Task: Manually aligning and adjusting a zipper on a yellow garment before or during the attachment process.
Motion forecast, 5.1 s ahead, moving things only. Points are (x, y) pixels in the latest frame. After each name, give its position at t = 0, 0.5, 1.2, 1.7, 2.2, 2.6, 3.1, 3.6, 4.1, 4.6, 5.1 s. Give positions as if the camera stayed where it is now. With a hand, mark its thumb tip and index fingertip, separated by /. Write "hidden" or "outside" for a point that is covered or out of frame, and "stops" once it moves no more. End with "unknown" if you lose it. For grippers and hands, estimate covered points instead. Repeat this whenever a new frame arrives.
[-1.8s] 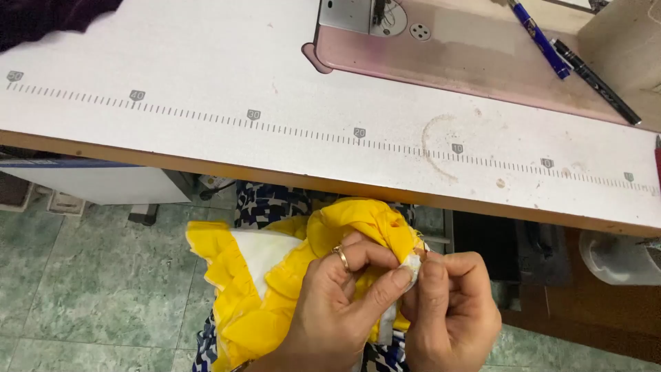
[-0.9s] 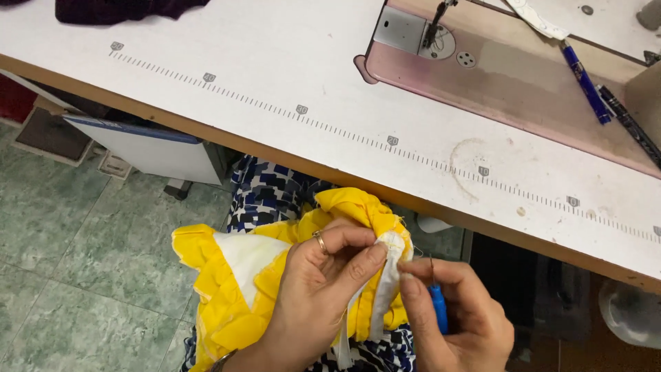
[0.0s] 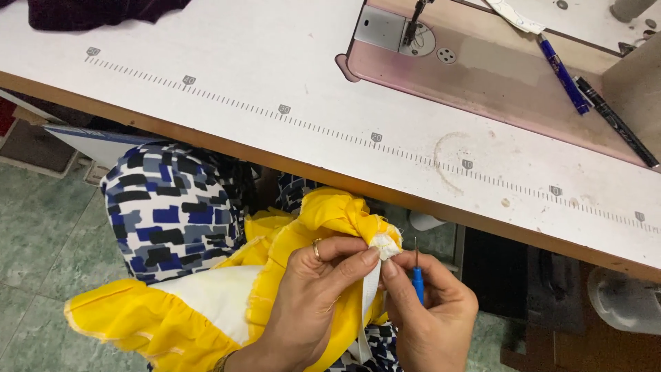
yellow garment with white zipper: (274, 279) (270, 280) (304, 224) (296, 205) (366, 215) (371, 216) (360, 217) (363, 222) (354, 251) (366, 227) (369, 227)
blue-handled seam ripper: (417, 281) (407, 296) (452, 282) (492, 252) (462, 301) (453, 290) (442, 293) (457, 312) (429, 312) (473, 294) (448, 291)
left hand: (373, 256)/(372, 246) (365, 248)/(362, 259) (333, 266)/(335, 262) (360, 209)/(358, 223) (410, 234)/(399, 228) (411, 236)/(407, 214) (400, 237)/(394, 216) (422, 252)/(421, 268) (367, 216)/(361, 217) (429, 262)/(425, 252) (415, 259)/(420, 255)
right hand: (388, 266)/(387, 265) (369, 277)/(381, 275) (418, 273)/(414, 264) (479, 238)/(447, 228) (422, 265)/(413, 254) (410, 259)/(413, 259) (404, 267)/(407, 271) (411, 271)/(407, 278) (382, 287)/(388, 293) (470, 296)/(448, 253) (450, 295)/(445, 259)

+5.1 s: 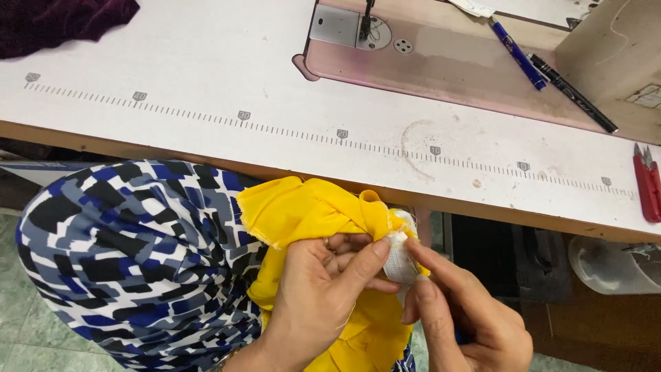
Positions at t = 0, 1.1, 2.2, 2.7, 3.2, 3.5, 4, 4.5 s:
blue-handled seam ripper: (420, 277) (406, 270) (406, 265) (424, 258) (406, 270) (407, 267) (405, 269) (400, 264)
left hand: (386, 249)/(392, 245) (383, 245)/(393, 233) (386, 251)/(392, 231) (386, 251)/(391, 228) (386, 250)/(387, 227) (387, 251)/(385, 226) (385, 253)/(386, 230) (386, 249)/(390, 231)
right hand: (422, 281)/(414, 245) (405, 277)/(400, 245) (414, 272)/(399, 252) (428, 265)/(404, 250) (410, 275)/(402, 246) (410, 274)/(401, 245) (407, 274)/(400, 246) (401, 274)/(398, 251)

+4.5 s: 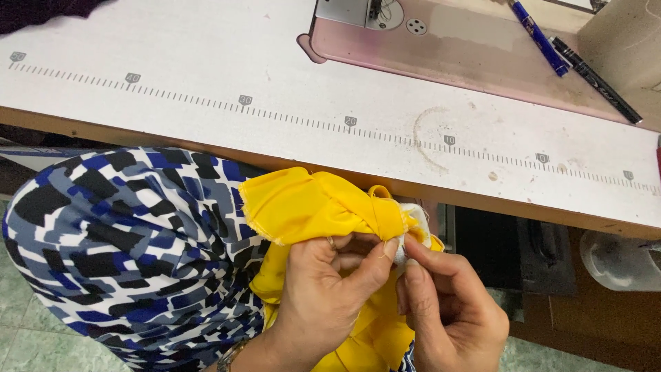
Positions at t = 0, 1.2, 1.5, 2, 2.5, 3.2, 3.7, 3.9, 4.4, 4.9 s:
yellow garment with white zipper: (336, 224) (342, 240) (338, 233) (339, 232) (339, 232) (339, 231) (338, 233) stops
blue-handled seam ripper: (409, 260) (434, 246) (427, 265) (417, 268) (414, 267) (414, 266) (413, 266) (415, 264) (419, 262) (448, 280)
left hand: (395, 245)/(399, 225) (412, 261)/(413, 235) (403, 249)/(403, 223) (401, 247)/(401, 227) (400, 249)/(400, 226) (400, 247)/(400, 220) (400, 250)/(403, 218) (404, 255)/(406, 226) (409, 256)/(414, 230) (403, 255)/(406, 226)
right hand: (411, 270)/(408, 246) (441, 259)/(426, 273) (432, 271)/(423, 249) (421, 273)/(420, 248) (419, 273)/(416, 246) (416, 271)/(415, 254) (416, 271)/(417, 260) (423, 271)/(419, 269) (434, 271)/(422, 271) (464, 249)/(436, 264)

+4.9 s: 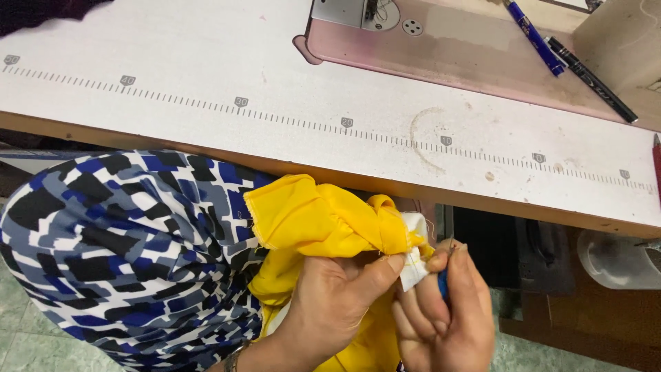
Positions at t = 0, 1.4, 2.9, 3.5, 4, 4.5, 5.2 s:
yellow garment with white zipper: (336, 240) (334, 235) (332, 234) (334, 231) (370, 228) stops
blue-handled seam ripper: (444, 281) (415, 266) (413, 265) (414, 265) (431, 271) (425, 267) (425, 268)
left hand: (399, 257)/(402, 227) (394, 254)/(398, 229) (391, 248)/(396, 216) (395, 247)/(398, 216) (417, 250)/(428, 226) (407, 241)/(417, 223) (409, 248)/(417, 221)
right hand: (461, 250)/(432, 265) (420, 273)/(412, 256) (421, 273)/(411, 260) (422, 275)/(410, 261) (439, 279)/(429, 266) (430, 272)/(419, 257) (432, 274)/(420, 264)

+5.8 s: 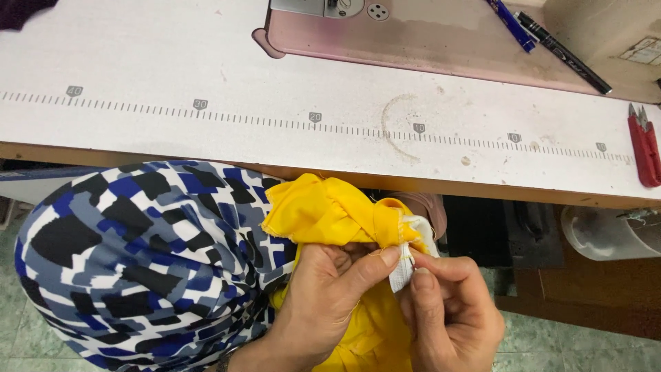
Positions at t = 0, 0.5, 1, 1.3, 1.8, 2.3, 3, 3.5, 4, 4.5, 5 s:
blue-handled seam ripper: (414, 267) (416, 261) (435, 285) (449, 284) (441, 266) (434, 275) (422, 272) (440, 272) (430, 273) (423, 275) (421, 272)
left hand: (394, 250)/(404, 224) (400, 258)/(399, 226) (410, 266)/(416, 238) (400, 252)/(407, 240) (406, 258)/(404, 249) (398, 255)/(410, 251) (399, 258)/(404, 263) (395, 255)/(401, 237) (407, 263)/(409, 231) (406, 256)/(411, 241) (406, 255)/(409, 240)
right hand: (421, 274)/(412, 266) (426, 268)/(417, 277) (450, 250)/(427, 280) (423, 267)/(422, 268) (438, 272)/(439, 247) (441, 282)/(433, 261) (426, 279)/(425, 259) (447, 276)/(432, 255) (433, 278)/(421, 257) (430, 282)/(423, 257) (425, 279)/(417, 259)

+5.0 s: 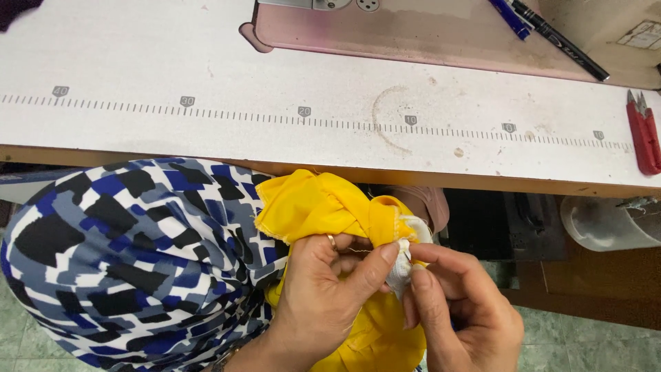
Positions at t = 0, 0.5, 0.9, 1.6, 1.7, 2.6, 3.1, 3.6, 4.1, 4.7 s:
yellow garment with white zipper: (346, 225) (346, 226) (347, 230) (348, 230) (349, 230) (379, 309) (381, 302) (384, 301) (379, 310) (371, 310)
blue-handled seam ripper: (414, 265) (417, 267) (418, 270) (448, 296) (447, 294) (461, 264) (452, 271) (450, 270) (467, 305) (457, 305)
left hand: (397, 247)/(402, 232) (397, 249)/(403, 231) (396, 256)/(404, 238) (402, 257)/(406, 240) (400, 256)/(409, 240) (412, 244)/(397, 277) (418, 243)/(428, 261) (408, 238)/(410, 252) (409, 254)/(402, 266) (401, 258)/(401, 267)
right hand: (418, 271)/(410, 251) (422, 271)/(410, 251) (422, 274)/(412, 251) (416, 271)/(419, 256) (413, 267)/(416, 262) (443, 259)/(437, 262) (459, 279)/(445, 246) (456, 276)/(441, 252) (444, 282)/(432, 250) (433, 285)/(420, 259)

